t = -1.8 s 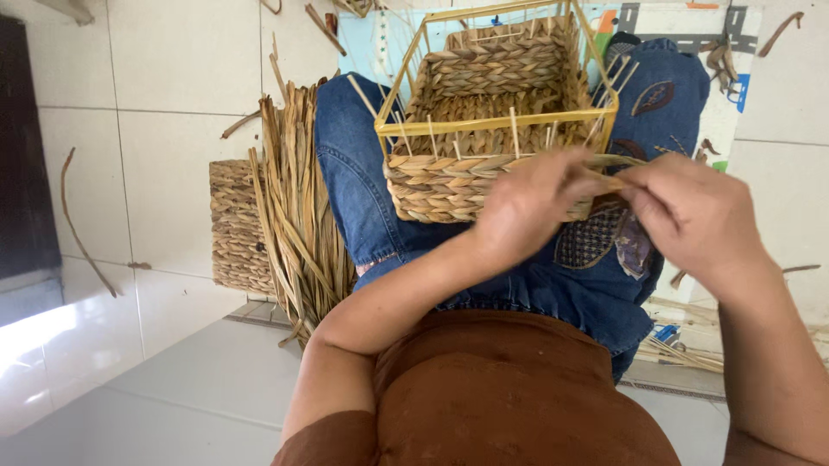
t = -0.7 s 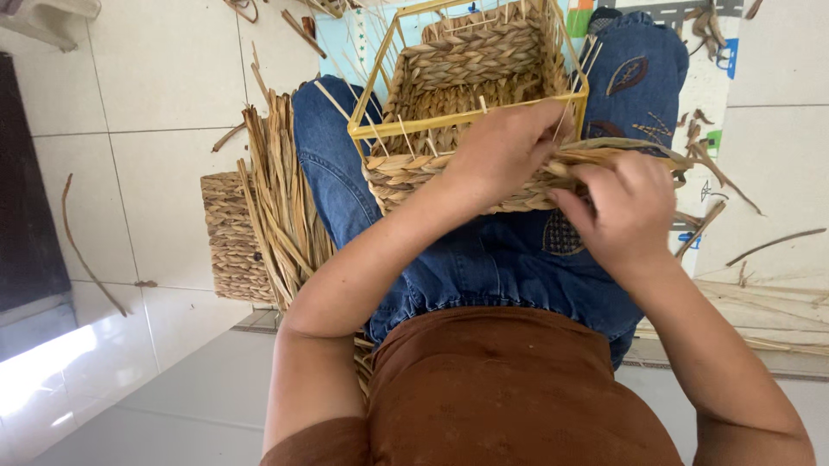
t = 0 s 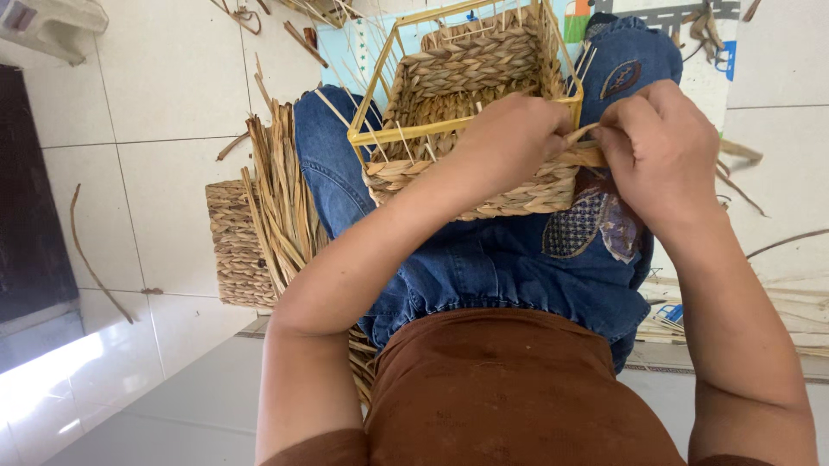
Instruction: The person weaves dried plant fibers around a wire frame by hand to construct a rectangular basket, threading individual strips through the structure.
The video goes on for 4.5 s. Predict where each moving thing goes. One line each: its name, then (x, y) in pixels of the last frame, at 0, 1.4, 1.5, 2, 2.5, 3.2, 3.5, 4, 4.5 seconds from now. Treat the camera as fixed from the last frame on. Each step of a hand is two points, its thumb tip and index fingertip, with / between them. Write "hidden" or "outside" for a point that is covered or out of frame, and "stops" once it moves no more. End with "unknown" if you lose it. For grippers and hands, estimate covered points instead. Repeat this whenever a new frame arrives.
rectangular woven basket on wire frame: (466, 114) (466, 111) (465, 107) (465, 115) (465, 120) (559, 174) (570, 145) (557, 114) (561, 114)
golden dried fiber strip: (589, 153) (614, 162) (597, 152) (639, 169) (649, 144) (635, 220) (583, 127) (580, 94) (565, 40)
left hand: (567, 142)/(563, 137) (547, 147)/(555, 135) (548, 147)/(556, 132) (582, 157)/(597, 138) (580, 148)/(580, 143) (444, 273)/(454, 253) (419, 174)/(421, 166) (408, 136)/(414, 125) (420, 139)/(416, 131)
right hand: (602, 129)/(615, 128) (610, 109)/(611, 90) (615, 110)/(618, 84) (817, 143)/(787, 142) (654, 152)/(674, 147) (774, 49)/(736, 63) (750, 95)/(749, 95) (668, 103)/(708, 58) (448, 146)/(444, 151)

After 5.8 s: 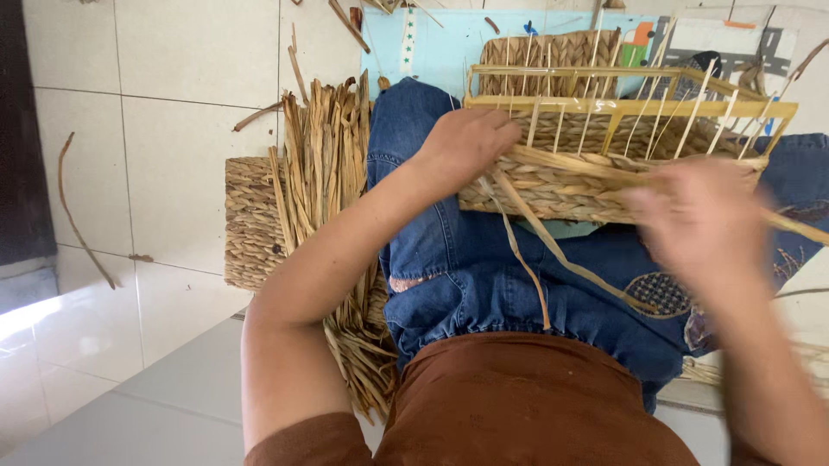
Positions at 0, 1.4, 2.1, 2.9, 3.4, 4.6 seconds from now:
golden dried fiber strip: (622, 176) (732, 241) (735, 162) (692, 151) (708, 155) (733, 191)
left hand: (502, 144)/(508, 135) (512, 152)/(513, 146) (523, 156)/(524, 147) (527, 152)/(527, 138) (523, 148)/(532, 139) (549, 153)/(549, 143)
right hand: (627, 208)/(652, 191) (570, 157)/(581, 130) (559, 158)/(566, 151) (553, 148)/(543, 142) (609, 151)/(607, 140) (575, 170)/(571, 160)

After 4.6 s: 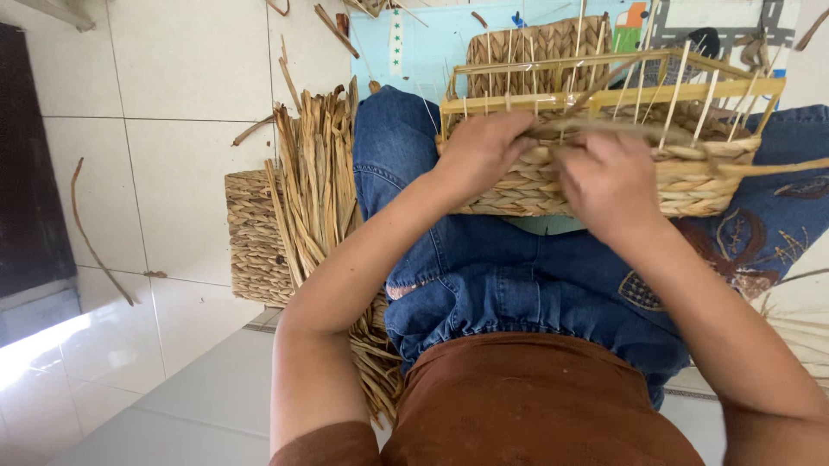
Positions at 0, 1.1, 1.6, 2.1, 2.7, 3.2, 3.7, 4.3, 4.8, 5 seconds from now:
golden dried fiber strip: (725, 170) (574, 208) (605, 209) (586, 213) (579, 220) (601, 262) stops
wide pale dried fiber strip: hidden hidden (266, 230) (274, 222) (278, 177) (475, 215) (570, 221) (728, 230) (721, 202) (729, 189)
left hand: (532, 145)/(531, 135) (532, 130)/(524, 126) (295, 139)/(292, 125) (295, 196)/(287, 192) (305, 191)/(287, 194) (400, 241)/(398, 230) (292, 223)/(286, 215) (567, 190)/(568, 176) (532, 146)/(534, 125) (522, 152)/(526, 143)
right hand: (558, 161)/(553, 152) (613, 215)/(628, 212) (646, 232)/(658, 205) (595, 243)/(602, 207) (589, 243)/(593, 214) (541, 200)/(536, 183) (622, 168)/(621, 154) (582, 196)/(581, 178) (568, 162)/(575, 161) (563, 154)/(576, 147)

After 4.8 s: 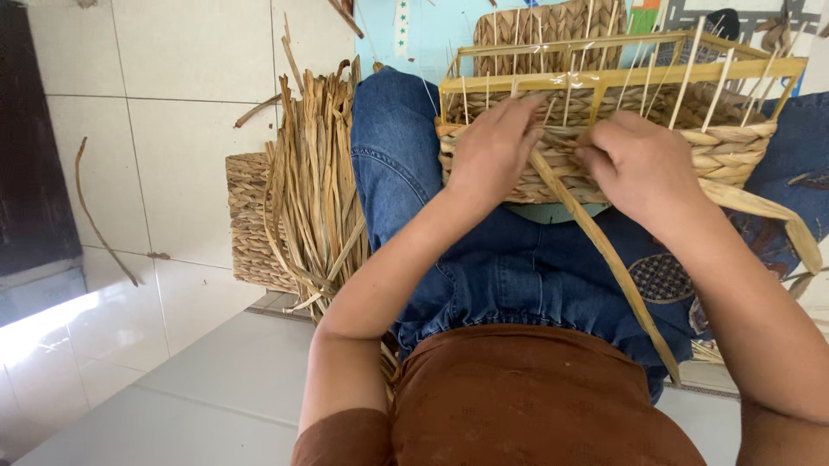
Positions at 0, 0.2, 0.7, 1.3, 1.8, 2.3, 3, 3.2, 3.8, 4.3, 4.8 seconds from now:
rectangular woven basket on wire frame: (611, 123) (613, 122) (614, 123) (606, 124) (603, 127) (603, 125) (595, 124) stops
golden dried fiber strip: (611, 259) (611, 259) (628, 255) (627, 151) (683, 82) (696, 83) (720, 127) (737, 132) (783, 147) (788, 133) (776, 138)
wide pale dried fiber strip: (738, 198) (747, 184) (734, 178) (755, 217) (785, 232) (631, 201) (602, 171) (788, 106) (689, 63) (523, 32) (546, 35)
left hand: (542, 135)/(544, 113) (531, 141)/(535, 132) (542, 121)/(542, 101) (546, 132)/(552, 124) (559, 137)/(555, 126) (560, 129)/(563, 120) (571, 118)/(568, 110) (579, 130)/(572, 123) (577, 129)/(582, 111) (570, 131)/(563, 114) (573, 138)/(576, 121)
right hand: (578, 153)/(586, 153) (573, 144)/(587, 137) (561, 145)/(570, 135) (642, 154)/(646, 148) (583, 134)/(580, 121) (620, 130)/(624, 124) (624, 182)/(645, 164) (635, 123)/(652, 119) (590, 156)/(607, 148) (582, 99)/(595, 97) (595, 116)/(596, 112)

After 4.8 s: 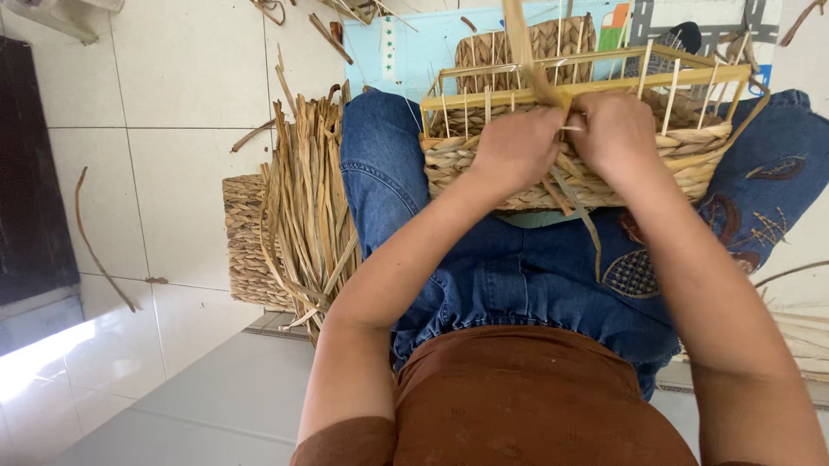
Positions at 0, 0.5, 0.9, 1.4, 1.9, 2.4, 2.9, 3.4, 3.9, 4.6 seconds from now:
rectangular woven basket on wire frame: (580, 132) (585, 129) (579, 129) (577, 129) (575, 130) (577, 129) (576, 125) (563, 124) (544, 127) (537, 124)
golden dried fiber strip: (738, 132) (739, 135) (736, 128) (644, 165) (641, 166) (647, 162) (655, 163) (636, 132) (619, 105) (667, 88)
wide pale dried fiber strip: (521, 45) (516, 49) (509, 51) (633, 113) (636, 120) (649, 97) (700, 149) (690, 127) (622, 166) (544, 210)
left hand: (553, 141)/(556, 124) (554, 137)/(553, 126) (551, 132)/(547, 132) (547, 136)/(547, 131) (546, 135)/(544, 132) (544, 135)/(547, 125) (554, 122)/(563, 102) (563, 112)/(567, 110) (554, 129)/(558, 123) (538, 124)/(537, 121)
right hand: (575, 119)/(576, 116) (598, 133)/(610, 128) (604, 119)/(627, 103) (696, 133)/(712, 120) (701, 135)/(710, 132) (715, 123)/(733, 113) (688, 151)/(709, 136) (579, 195)/(613, 165) (633, 108)/(642, 105) (561, 272)/(567, 266)

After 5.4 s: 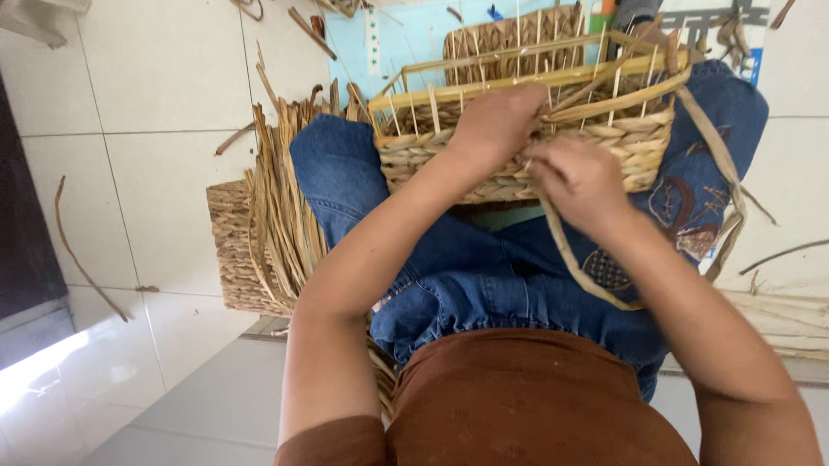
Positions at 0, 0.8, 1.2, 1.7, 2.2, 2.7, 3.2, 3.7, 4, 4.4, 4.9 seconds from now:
golden dried fiber strip: (628, 100) (663, 152) (651, 147) (733, 126) (579, 160) (624, 177) (630, 170) (598, 98) (670, 82) (640, 52) (589, 128)
wide pale dried fiber strip: (609, 295) (625, 280) (579, 184) (689, 88) (719, 72) (644, 137) (645, 123) (695, 122) (727, 122) (704, 182) hidden
left hand: (532, 115)/(531, 110) (532, 120)/(526, 98) (539, 138)/(543, 117) (545, 138)/(541, 125) (552, 117)/(547, 118) (548, 110)/(536, 116) (545, 115)/(554, 103) (570, 120)/(566, 118) (571, 117)/(560, 113) stops
right hand: (534, 161)/(535, 150) (690, 166)/(727, 153) (590, 200)/(605, 181) (555, 124)/(553, 134) (611, 126)/(616, 110) (669, 146)/(689, 142) (624, 171)/(642, 148) (621, 105)/(627, 93) (593, 127)/(601, 121) (610, 108)/(600, 127) (614, 135)/(629, 132)

